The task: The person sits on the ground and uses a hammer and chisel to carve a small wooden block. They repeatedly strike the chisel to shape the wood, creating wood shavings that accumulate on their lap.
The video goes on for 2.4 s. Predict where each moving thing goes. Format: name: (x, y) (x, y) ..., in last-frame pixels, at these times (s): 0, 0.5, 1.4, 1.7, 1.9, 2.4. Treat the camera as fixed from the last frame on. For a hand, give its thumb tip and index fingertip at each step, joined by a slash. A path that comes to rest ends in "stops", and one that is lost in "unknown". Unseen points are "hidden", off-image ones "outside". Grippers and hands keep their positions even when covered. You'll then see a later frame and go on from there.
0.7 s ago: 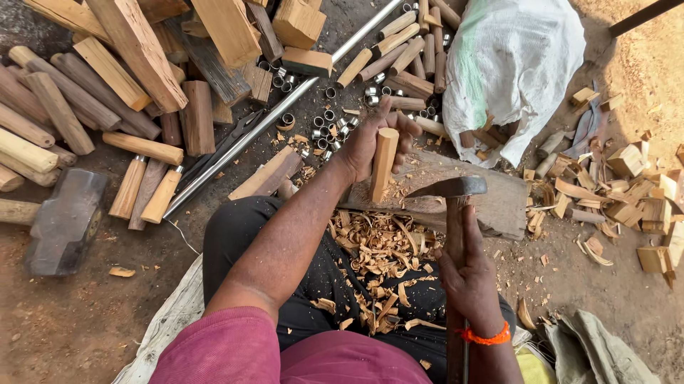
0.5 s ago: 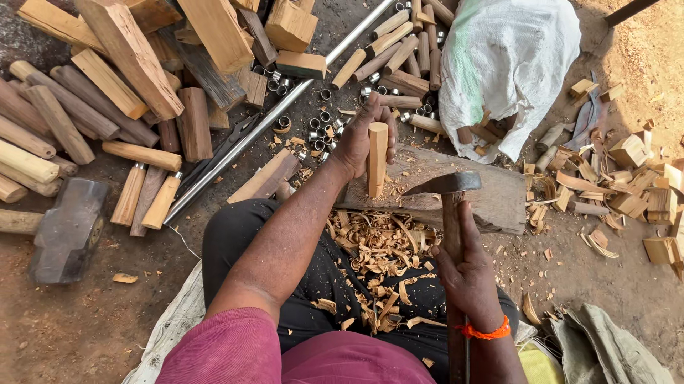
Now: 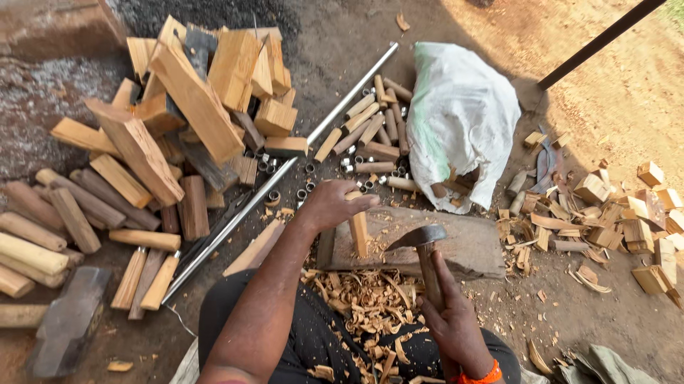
small faceted light wooden block: (358, 225) (367, 194) (368, 216) (366, 217) (369, 215) (370, 223)
adze hammer with curved metal head and wooden handle: (430, 269) (429, 272) (435, 267) (435, 267) (435, 267) (425, 254)
left hand: (375, 202)/(355, 195) (377, 212)/(383, 181) (363, 179)/(382, 189) (365, 178)/(383, 189) (369, 182)/(384, 192) (370, 183)/(386, 206)
right hand: (420, 301)/(440, 252) (419, 304)/(440, 256) (430, 346)/(442, 339) (419, 323)/(432, 308) (430, 334)/(449, 314) (422, 307)/(440, 252)

